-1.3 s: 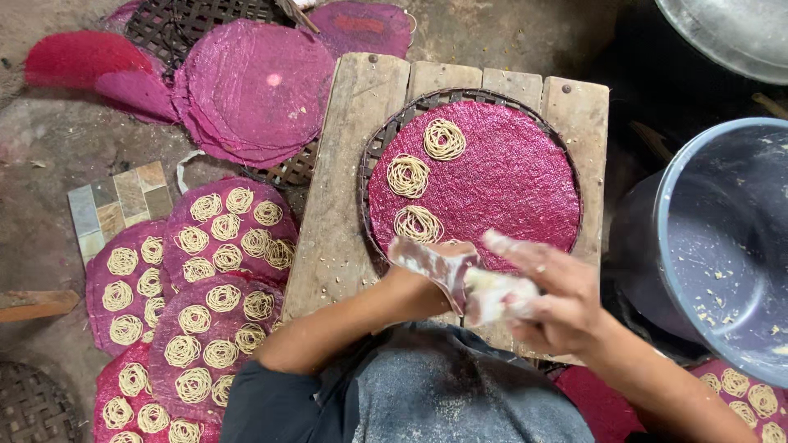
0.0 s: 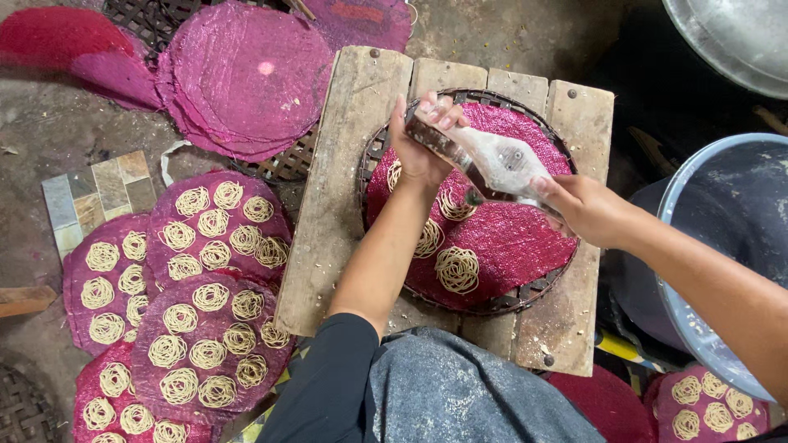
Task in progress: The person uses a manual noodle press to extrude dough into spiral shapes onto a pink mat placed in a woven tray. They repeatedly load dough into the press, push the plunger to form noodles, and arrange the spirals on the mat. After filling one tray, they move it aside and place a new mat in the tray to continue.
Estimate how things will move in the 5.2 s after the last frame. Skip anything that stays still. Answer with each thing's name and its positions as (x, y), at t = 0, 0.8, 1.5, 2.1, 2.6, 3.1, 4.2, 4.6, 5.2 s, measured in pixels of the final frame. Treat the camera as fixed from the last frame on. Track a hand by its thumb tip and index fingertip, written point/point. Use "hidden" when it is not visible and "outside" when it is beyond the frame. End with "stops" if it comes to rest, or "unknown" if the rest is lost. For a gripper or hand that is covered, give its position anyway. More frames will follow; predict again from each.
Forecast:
wooden hand noodle press: (495, 164) (501, 149) (530, 224) (528, 205) (541, 204) (563, 185) (546, 174) stops
dough-smeared brown scraper stick: hidden hidden hidden hidden hidden hidden (687, 322) (687, 322) (695, 301)
left hand: (393, 93)/(423, 108) (440, 124)/(461, 145) (431, 131)/(464, 159) (444, 130)/(467, 157) (462, 142)/(496, 159) (490, 204)/(491, 175) (299, 242)/(298, 204) (311, 238)/(308, 213) (341, 242)/(340, 216)
right hand: (534, 183)/(540, 215) (540, 172)/(533, 184) (575, 236)/(561, 268) (568, 231)/(563, 233) (583, 229)/(575, 226) (595, 221)/(580, 226) (565, 241)/(621, 211) (600, 346)/(606, 315) (632, 313)/(653, 304)

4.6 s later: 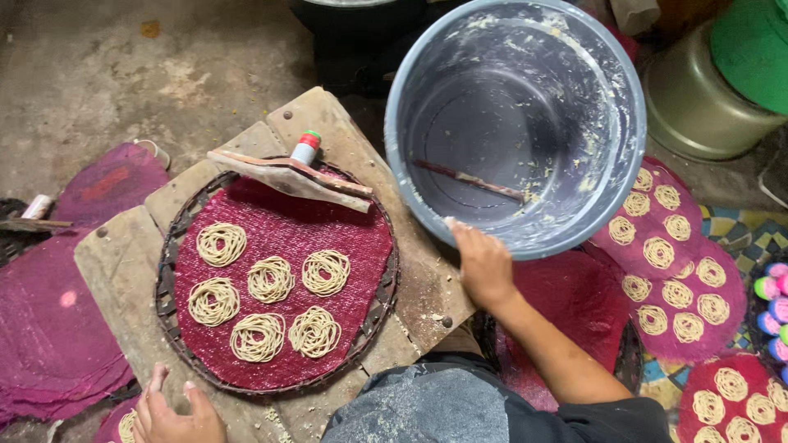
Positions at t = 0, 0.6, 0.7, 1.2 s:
dough-smeared brown scraper stick: (474, 182) (470, 162) (473, 162) (474, 155)
left hand: (192, 387)/(168, 374) (206, 372)/(182, 355) (201, 375)/(172, 357) (188, 396)/(154, 382)
right hand: (473, 241)/(456, 216) (466, 199)/(478, 177) (476, 182)/(487, 168) (484, 172)/(484, 159)

